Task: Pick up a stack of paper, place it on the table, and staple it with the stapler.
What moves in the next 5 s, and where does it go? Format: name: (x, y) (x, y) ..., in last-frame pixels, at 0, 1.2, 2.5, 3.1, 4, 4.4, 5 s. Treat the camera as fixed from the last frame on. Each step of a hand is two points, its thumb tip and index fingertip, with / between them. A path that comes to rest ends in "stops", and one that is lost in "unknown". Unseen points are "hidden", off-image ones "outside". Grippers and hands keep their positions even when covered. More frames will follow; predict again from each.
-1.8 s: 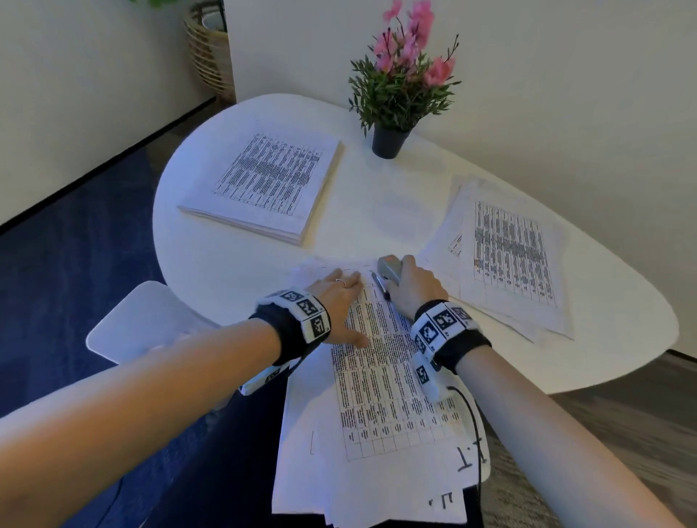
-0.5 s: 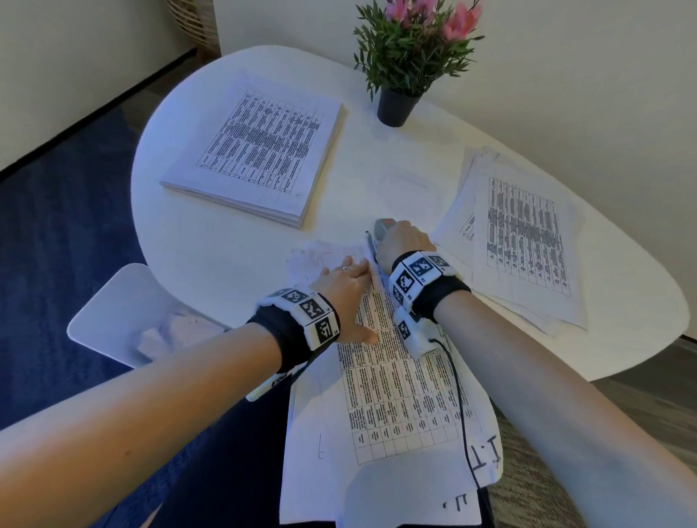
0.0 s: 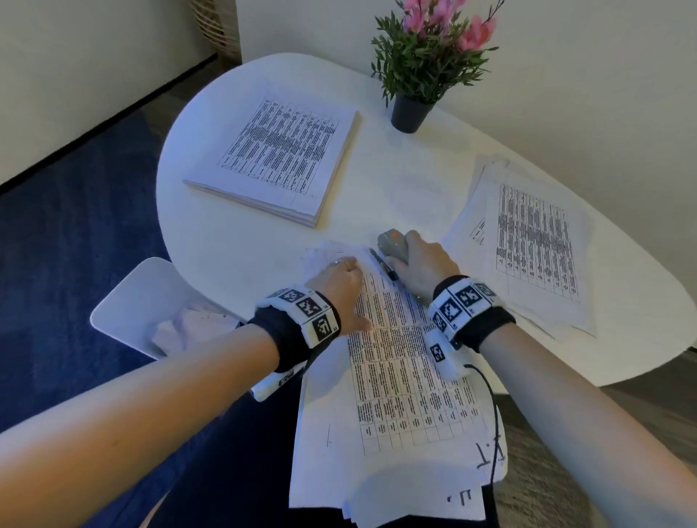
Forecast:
grey stapler: (393, 250) (373, 238) (353, 241) (339, 222) (377, 241) (365, 261) hidden
left hand: (375, 322)/(358, 267) (375, 324)/(361, 282) (365, 316)/(337, 266) (367, 321)/(332, 286) (356, 284)/(329, 245) (358, 281)/(341, 274) (159, 274)/(156, 275)
right hand: (389, 255)/(406, 251) (377, 245)/(393, 232) (357, 249)/(370, 239) (342, 229)/(358, 221) (371, 245)/(384, 241) (365, 280)/(363, 256) (368, 245)/(358, 239)

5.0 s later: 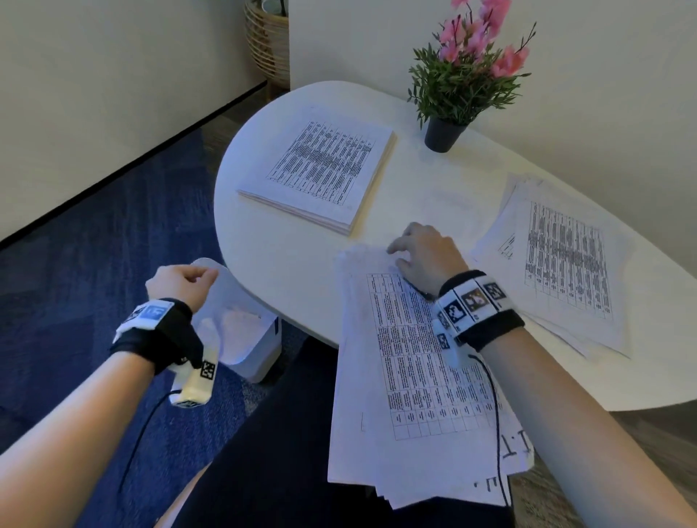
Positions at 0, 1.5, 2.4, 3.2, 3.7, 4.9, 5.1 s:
grey stapler: hidden hidden hidden (440, 285) (522, 315) (611, 426) (611, 426)
paper stack marked I.T: (419, 365) (414, 368) (418, 370) (418, 370) (418, 370) (528, 208) (515, 243)
left hand: (213, 270)/(210, 271) (364, 243)/(345, 257) (345, 235)/(363, 243) (241, 278)/(241, 285) (328, 323)/(321, 330) (408, 179)/(393, 149) (415, 148)/(395, 94)
right hand: (398, 253)/(389, 248) (375, 254)/(369, 258) (362, 241)/(353, 235) (451, 289)/(454, 286) (526, 308)/(536, 309) (539, 218)/(550, 202) (530, 225)/(549, 205)

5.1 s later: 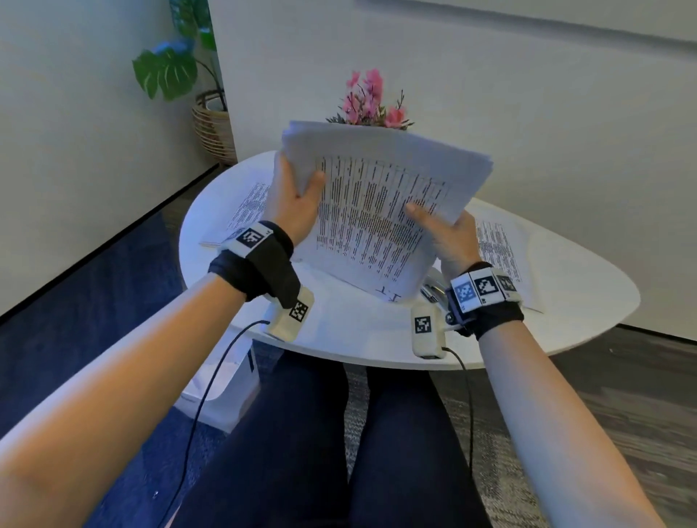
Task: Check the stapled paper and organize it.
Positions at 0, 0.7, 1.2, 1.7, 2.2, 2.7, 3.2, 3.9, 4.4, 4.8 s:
grey stapler: (436, 292) (436, 292) (436, 292) (436, 292) (436, 292) (436, 292) (436, 292) (436, 292) (439, 273) (502, 126)
paper stack marked I.T: (376, 209) (383, 225) (387, 222) (358, 239) (361, 233) (364, 221) (365, 211) (348, 233) (342, 281) (356, 286)
left hand: (318, 173)/(298, 143) (350, 161)/(360, 129) (284, 214)/(273, 207) (278, 218)/(245, 163) (314, 188)/(314, 167) (286, 171)/(285, 165) (341, 176)/(330, 160) (316, 226)/(306, 224) (327, 261)/(304, 264) (342, 264)/(309, 265)
right hand: (406, 209)/(415, 195) (410, 162)/(408, 166) (460, 206)/(464, 208) (429, 243)/(439, 232) (362, 223)/(382, 175) (412, 191)/(417, 207) (399, 190)/(419, 175) (403, 227)/(409, 256) (440, 277)/(452, 285) (470, 125)/(480, 136)

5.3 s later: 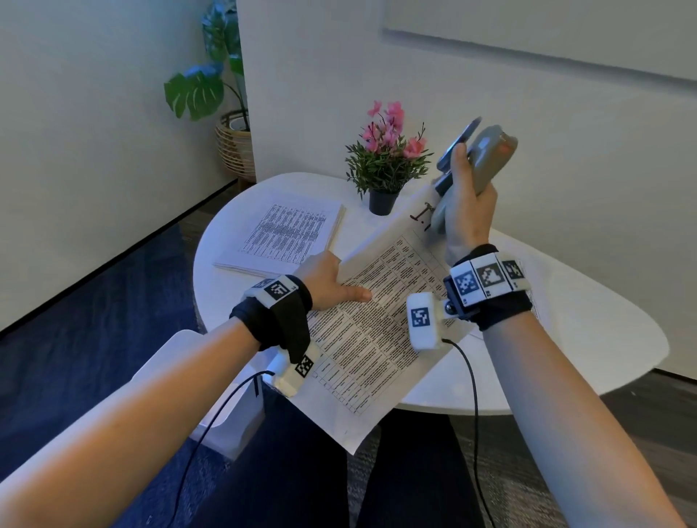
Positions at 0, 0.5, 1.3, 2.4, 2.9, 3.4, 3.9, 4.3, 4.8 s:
grey stapler: (475, 172) (472, 179) (417, 308) hidden hidden (425, 316) stops
paper stack marked I.T: (372, 321) (371, 328) (308, 238) (279, 227) (283, 232) stops
loose stack of printed sheets: (539, 299) (539, 299) (539, 299) (539, 299) (539, 299) (482, 268) (499, 272) (521, 268) (499, 279)
left hand: (373, 294)/(340, 291) (376, 305)/(344, 301) (280, 228)/(276, 222) (225, 311)/(213, 297) (223, 314)/(209, 301) (219, 319)/(203, 312) (216, 320)/(201, 312) (216, 320)/(202, 316) (250, 336)/(229, 315)
right hand: (453, 148)/(445, 163) (450, 154)/(444, 181) (416, 309)/(431, 315) (320, 259)/(321, 250) (326, 248)/(330, 248) (501, 299)/(523, 296) (506, 321)/(542, 323) (567, 316)/(575, 313) (495, 328)/(525, 338)

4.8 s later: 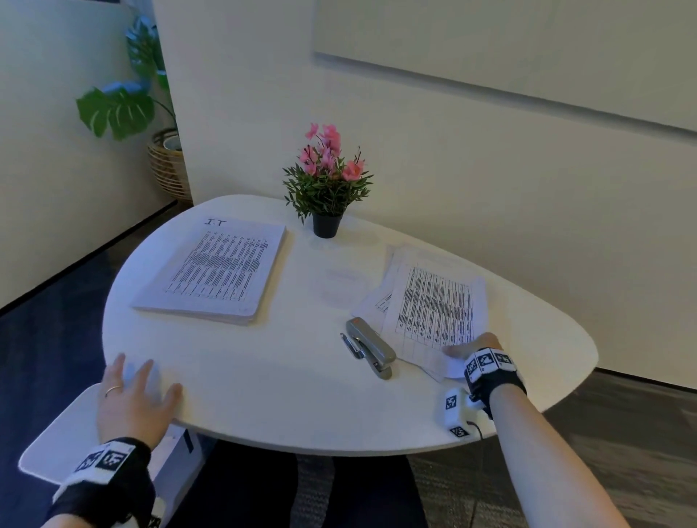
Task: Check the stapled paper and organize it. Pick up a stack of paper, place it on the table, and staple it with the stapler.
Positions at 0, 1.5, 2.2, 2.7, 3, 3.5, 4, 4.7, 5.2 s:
grey stapler: (369, 346) hidden (367, 333) (346, 340) (339, 344) (327, 336) (322, 329) (316, 313) (305, 325)
loose stack of printed sheets: (436, 310) (306, 308) (304, 420) (318, 441) (321, 451) (320, 448) (317, 444) (321, 440) (320, 433)
left hand: (173, 389)/(147, 366) (267, 301)/(248, 290) (240, 396)/(204, 337) (315, 416)/(310, 355) (321, 410)/(314, 348) (321, 408)/(314, 352) (320, 406)/(312, 358) (321, 400)/(312, 357) (300, 391)/(276, 345)
right hand: (441, 352)/(470, 360) (365, 333)/(374, 324) (372, 337)/(381, 333) (343, 344)/(359, 338) (334, 346)/(351, 335) (319, 338)/(340, 332) (326, 334)/(336, 328) (311, 314)/(330, 310) (304, 329)/(317, 314)

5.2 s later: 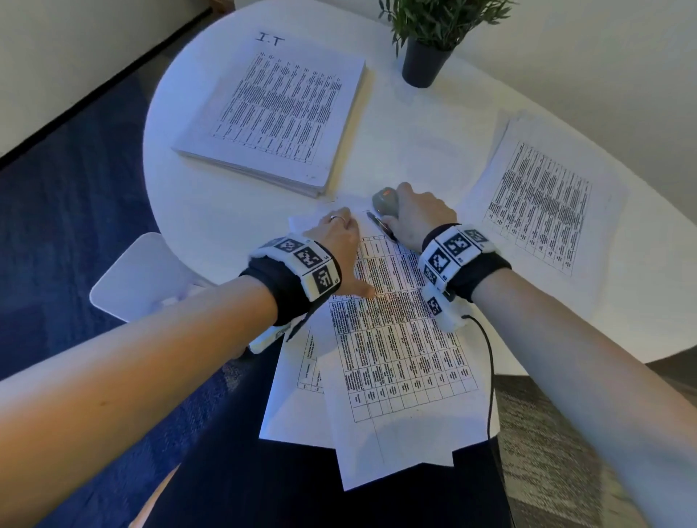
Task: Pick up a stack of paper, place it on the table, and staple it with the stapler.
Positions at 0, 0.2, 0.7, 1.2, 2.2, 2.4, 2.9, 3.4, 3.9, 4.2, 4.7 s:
grey stapler: (386, 208) (383, 207) (377, 206) (377, 198) (407, 205) (399, 228) (363, 213) (355, 207) (348, 197) (348, 191) (383, 203)
loose stack of printed sheets: (390, 332) (390, 333) (388, 330) (390, 334) (391, 335) (398, 342) stops
left hand: (378, 290)/(349, 228) (379, 291)/(352, 228) (377, 290)/(350, 237) (377, 291)/(349, 238) (347, 267)/(331, 207) (348, 284)/(330, 227) (360, 297)/(338, 221) (360, 299)/(335, 237) (360, 295)/(332, 238) (362, 297)/(340, 248) (361, 268)/(336, 211)
right hand: (386, 214)/(403, 196) (390, 216)/(401, 197) (384, 213)/(396, 206) (381, 208)/(397, 197) (398, 198)/(418, 198) (390, 224)/(409, 222) (364, 219)/(376, 211) (366, 212)/(373, 197) (354, 206)/(369, 187) (352, 199)/(367, 186) (377, 212)/(393, 197)

